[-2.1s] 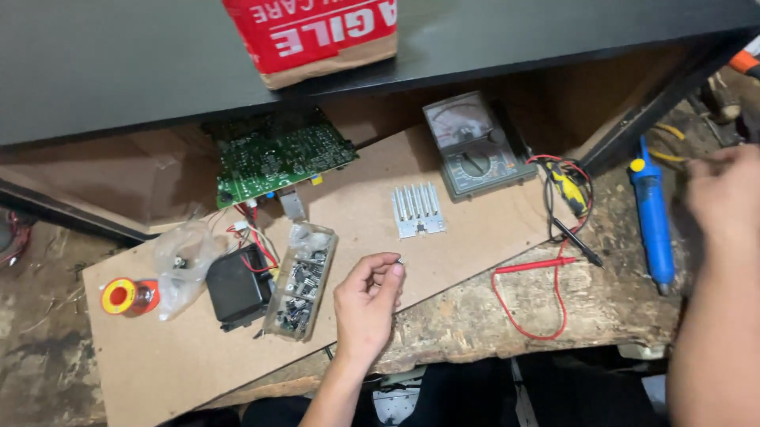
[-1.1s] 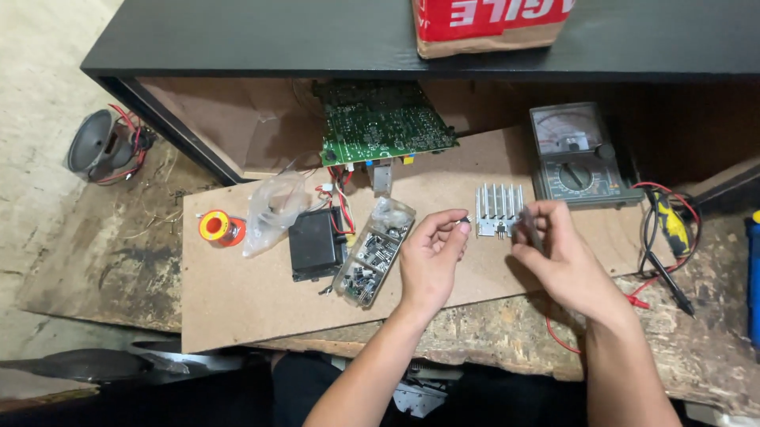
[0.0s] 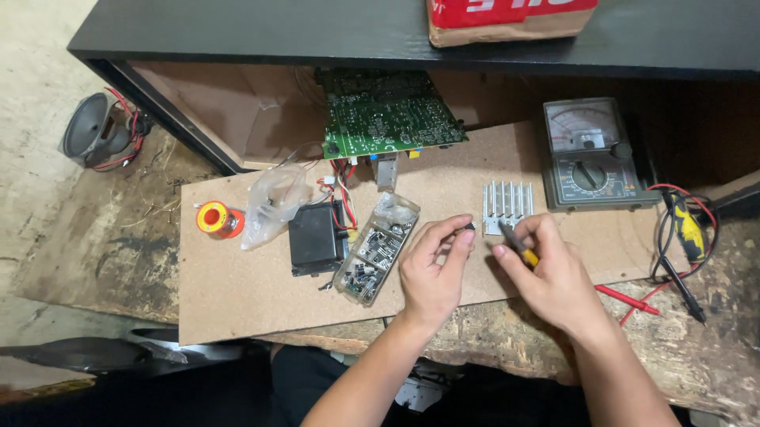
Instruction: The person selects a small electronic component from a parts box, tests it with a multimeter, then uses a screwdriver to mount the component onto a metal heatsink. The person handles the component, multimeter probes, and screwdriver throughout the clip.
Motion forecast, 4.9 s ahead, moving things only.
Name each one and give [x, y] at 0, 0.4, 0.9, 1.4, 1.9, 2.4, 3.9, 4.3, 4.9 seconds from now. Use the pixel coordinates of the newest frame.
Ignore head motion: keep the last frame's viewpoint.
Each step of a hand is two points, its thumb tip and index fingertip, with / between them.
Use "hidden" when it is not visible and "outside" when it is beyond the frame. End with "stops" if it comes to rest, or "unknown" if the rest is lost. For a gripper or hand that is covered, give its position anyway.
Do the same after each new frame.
yellow-handled pliers: [519, 247] [516, 246] [506, 247] [503, 245] [502, 244] [503, 244] [699, 230] [758, 255] outside
left hand: [468, 235]/[467, 220] [463, 234]/[464, 221] [465, 233]/[466, 219] [468, 233]/[469, 220] [467, 233]/[468, 221] [465, 232]/[469, 219] [466, 234]/[470, 220] [480, 246]/[486, 222] [474, 240]/[474, 229]
right hand: [498, 256]/[514, 243] [493, 245]/[513, 267] [498, 254]/[508, 265] [492, 254]/[514, 273] [495, 251]/[513, 272] [494, 252]/[512, 273] [684, 218]/[666, 246] outside [724, 257]/[725, 245]

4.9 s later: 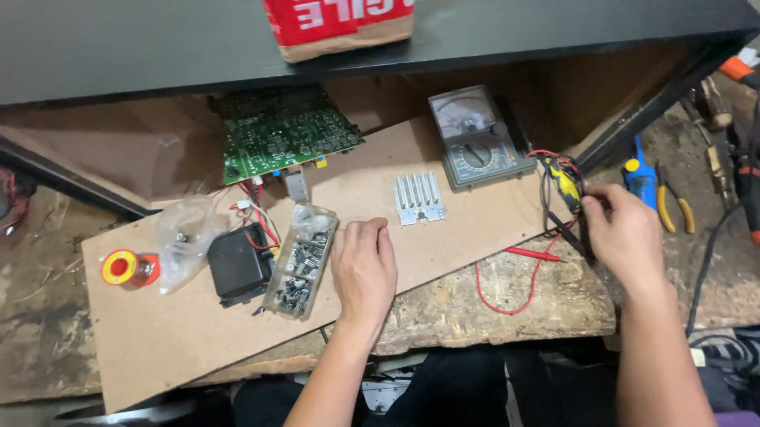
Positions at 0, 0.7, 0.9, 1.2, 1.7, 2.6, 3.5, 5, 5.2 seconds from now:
yellow and black screwdriver: [565, 185] [679, 196] [623, 216] [455, 208] [440, 200] [409, 197] [413, 214] [407, 220] [401, 220]
left hand: [383, 231]/[383, 221] [389, 231]/[379, 215] [395, 229]/[380, 207] [429, 222]/[412, 187] [427, 221]/[412, 187] [424, 226]/[411, 188] [417, 226]/[403, 219] [411, 235]/[398, 225] [410, 241]/[398, 223]
right hand: [589, 202]/[590, 192] [702, 227]/[691, 214] [651, 234]/[660, 218] [478, 201]/[483, 173] [464, 196]/[468, 170] [413, 176]/[434, 171] [413, 185]/[421, 169] [405, 191]/[426, 176] [393, 194]/[430, 171]

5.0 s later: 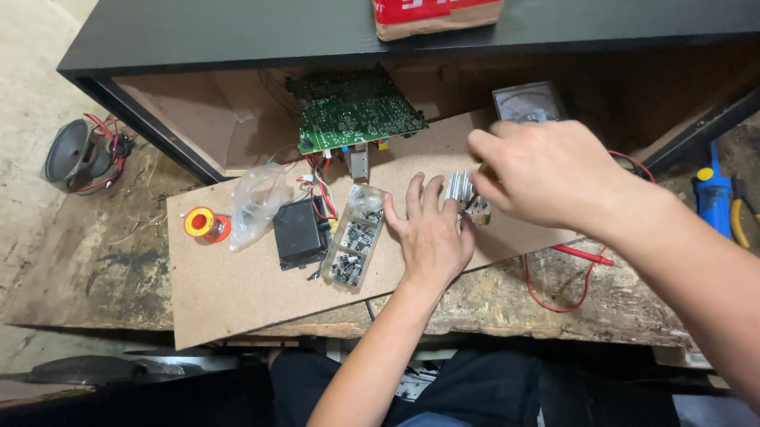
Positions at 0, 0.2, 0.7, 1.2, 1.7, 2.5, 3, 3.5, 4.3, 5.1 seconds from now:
yellow and black screwdriver: [477, 196] [474, 195] [482, 179] [496, 175] [564, 176] [547, 242] [549, 249] [559, 245] stops
small black transistor with white-backed tab: hidden hidden hidden hidden [457, 204] [435, 194] [457, 204] [356, 86] [306, 17] [306, 17]
left hand: [467, 221]/[454, 210] [464, 227]/[454, 209] [466, 220]/[454, 212] [470, 213]/[458, 210] [461, 206]/[452, 202] [438, 200]/[430, 194] [463, 216]/[447, 204] [343, 93]/[332, 88] [441, 211]/[436, 195] [432, 224]/[431, 216]
right hand: [474, 172]/[495, 160] [461, 174]/[500, 155] [490, 193]/[478, 162] [484, 182]/[488, 156] [590, 168]/[589, 157] [563, 262]/[568, 245] [559, 268]/[572, 248] [567, 262]/[583, 249] stops

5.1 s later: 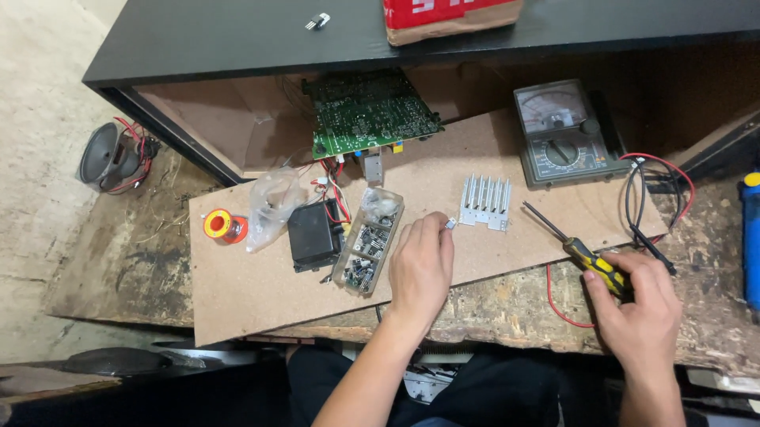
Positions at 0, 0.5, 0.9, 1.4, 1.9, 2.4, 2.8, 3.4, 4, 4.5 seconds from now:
yellow and black screwdriver: [582, 253] [583, 254] [584, 252] [583, 252] [594, 252] [587, 289] [582, 288] [576, 281] [596, 219] [556, 209]
small black transistor with short legs: [451, 223] hidden hidden hidden [472, 222] stops
left hand: [446, 230]/[445, 222] [476, 223]/[478, 215] [473, 225]/[470, 208] [461, 232]/[464, 213] [486, 256]/[482, 243] [484, 230]/[508, 231] [485, 228]/[493, 223] [486, 239]/[491, 227] [476, 228]/[469, 219] [475, 220]/[469, 216]
right hand: [594, 272]/[608, 258] [594, 272]/[608, 258] [593, 269]/[607, 255] [594, 269]/[608, 258] [614, 271]/[621, 253] [612, 306]/[617, 286] [605, 307]/[612, 286] [604, 297]/[610, 278] [623, 221]/[675, 201] [561, 216]/[597, 186]

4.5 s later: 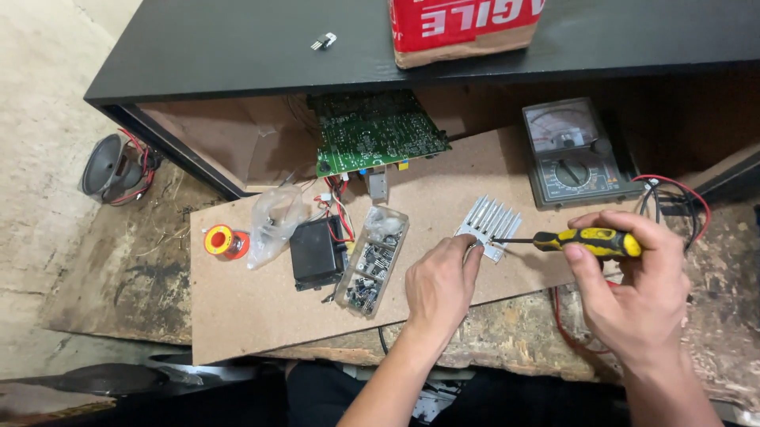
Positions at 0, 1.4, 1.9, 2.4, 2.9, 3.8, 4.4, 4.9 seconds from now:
yellow and black screwdriver: [568, 241] [489, 246] [498, 206] [509, 203] [501, 195] [493, 209] [497, 205] [502, 206]
right hand: [572, 248]/[611, 219] [486, 270]/[481, 240] [465, 214]/[511, 187] [497, 209]/[485, 170] [520, 198]/[508, 153] [477, 216]/[491, 180] [495, 213]/[494, 180] [517, 210]/[496, 178]

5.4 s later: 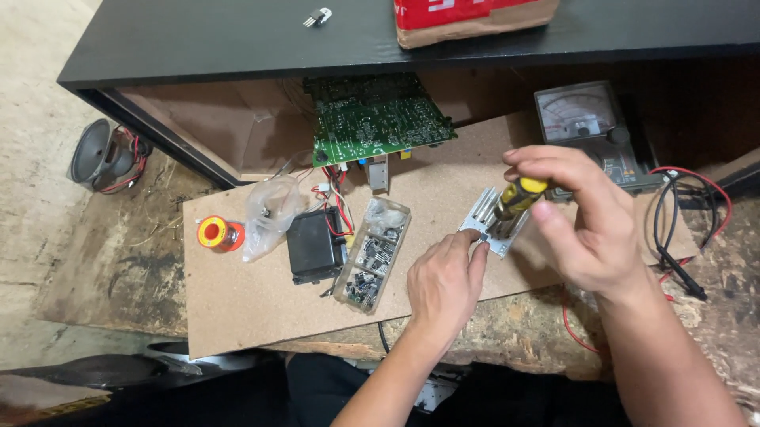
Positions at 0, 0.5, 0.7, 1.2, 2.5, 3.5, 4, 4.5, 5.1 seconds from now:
yellow and black screwdriver: [515, 199] [520, 195] [517, 193] [502, 210] [515, 208] [473, 243] [469, 236] [479, 232] [491, 228]
finned aluminium heatsink: [489, 219] [488, 217] [488, 219] [484, 218] [491, 220] [479, 220] [482, 225] [478, 232] [483, 221]
left hand: [483, 244]/[472, 241] [483, 245]/[474, 236] [481, 243]/[474, 237] [484, 247]/[475, 235] [494, 251]/[470, 235] [502, 261]/[462, 227] [489, 274]/[462, 220] [503, 262]/[460, 216] [482, 266]/[454, 210]
right hand: [537, 201]/[522, 168] [509, 205]/[521, 169] [536, 186]/[526, 162] [511, 216]/[501, 181] [528, 224]/[515, 169] [480, 260]/[483, 218] [468, 217]/[496, 195] [503, 255]/[489, 217] [502, 271]/[511, 226]

